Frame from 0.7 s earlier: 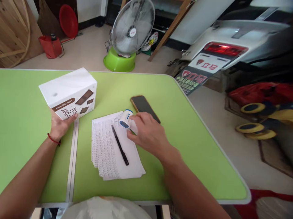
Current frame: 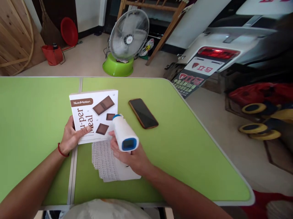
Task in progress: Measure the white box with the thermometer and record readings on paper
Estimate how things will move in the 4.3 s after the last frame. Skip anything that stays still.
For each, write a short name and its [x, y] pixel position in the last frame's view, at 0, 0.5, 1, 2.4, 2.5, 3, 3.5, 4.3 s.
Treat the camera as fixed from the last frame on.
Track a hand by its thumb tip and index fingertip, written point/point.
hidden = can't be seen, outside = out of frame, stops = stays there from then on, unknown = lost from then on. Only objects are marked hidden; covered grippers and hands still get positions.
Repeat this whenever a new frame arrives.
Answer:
white NutriMotion box: [94, 116] [101, 119] [101, 120] [93, 110] [89, 107] [77, 99] stops
white and blue infrared thermometer: [125, 134] [119, 132] [120, 132] [122, 129] [123, 127] [131, 122] [136, 126] [136, 126]
black pen: [127, 157] [127, 157] [127, 157] [127, 157] [127, 157] [127, 157] [127, 157] [131, 135]
left hand: [91, 128]/[83, 117] [97, 133]/[89, 118] [99, 133]/[90, 117] [92, 129]/[83, 116] [90, 126]/[80, 115] [83, 118]/[73, 109] [82, 121]/[61, 101] [105, 149]/[106, 137]
right hand: [111, 150]/[110, 140] [105, 145]/[108, 143] [105, 145]/[110, 147] [113, 146]/[114, 133] [116, 143]/[116, 131] [130, 130]/[130, 122] [119, 139]/[120, 134] [116, 130]/[113, 130]

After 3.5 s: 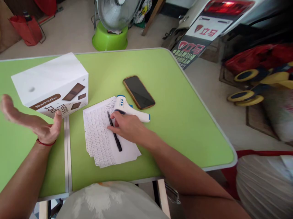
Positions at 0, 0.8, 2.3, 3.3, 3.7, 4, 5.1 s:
black pen: [114, 131] [126, 122] stops
left hand: [66, 113]/[29, 92] [98, 138]/[98, 125] stops
right hand: [111, 125]/[112, 120] [108, 117]/[105, 117] [107, 120]/[107, 120] [107, 120]/[108, 121] [108, 118]/[107, 120] [108, 119]/[107, 120] [107, 120]/[106, 122]

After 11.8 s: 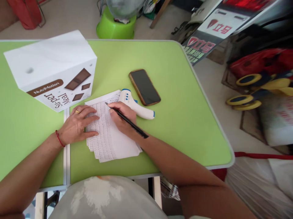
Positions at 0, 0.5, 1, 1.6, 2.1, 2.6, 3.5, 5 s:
white NutriMotion box: [54, 71] [54, 71] [54, 71] [54, 71] [61, 72] [88, 87] [90, 91] [66, 80]
white and blue infrared thermometer: [134, 105] [134, 105] [125, 104] [124, 101] [114, 120] [109, 130] [107, 134] [127, 110]
black pen: [126, 120] [113, 132] [114, 138] stops
left hand: [99, 133]/[99, 120] [95, 134]/[96, 120] [94, 135]/[95, 122] [69, 111]/outside [68, 101]/[56, 87] [86, 114]/[76, 98] [91, 118]/[85, 105] [73, 112]/[60, 87]
right hand: [110, 110]/[108, 108] [114, 119]/[110, 121] [127, 113]/[125, 101] [127, 113]/[128, 102] [106, 141]/[110, 133] [100, 142]/[103, 138] [97, 143]/[99, 141] [126, 116]/[128, 113]

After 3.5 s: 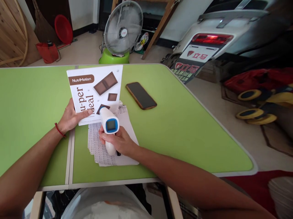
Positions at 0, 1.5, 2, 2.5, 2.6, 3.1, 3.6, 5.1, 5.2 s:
white NutriMotion box: [95, 93] [77, 85] [73, 85] stops
white and blue infrared thermometer: [109, 125] [127, 110] [132, 114] stops
black pen: [118, 153] [118, 153] [118, 153] [112, 121] [150, 116] [141, 112] [134, 121] [131, 123] [132, 123]
left hand: [95, 112]/[90, 104] [81, 109]/[72, 91] [78, 103]/[61, 87] [98, 120]/[92, 104] [103, 130]/[102, 113] [112, 150]/[106, 117] stops
right hand: [100, 136]/[102, 136] [127, 119]/[130, 116] [125, 119]/[117, 119] [119, 122]/[119, 123] [119, 119]/[123, 120] [118, 118]/[121, 117] [114, 124]/[115, 125] stops

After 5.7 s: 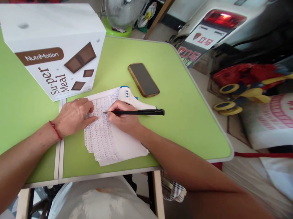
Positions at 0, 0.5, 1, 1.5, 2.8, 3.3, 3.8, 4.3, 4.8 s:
left hand: [94, 117]/[89, 114] [93, 119]/[91, 113] [93, 120]/[91, 113] [94, 120]/[97, 120] stops

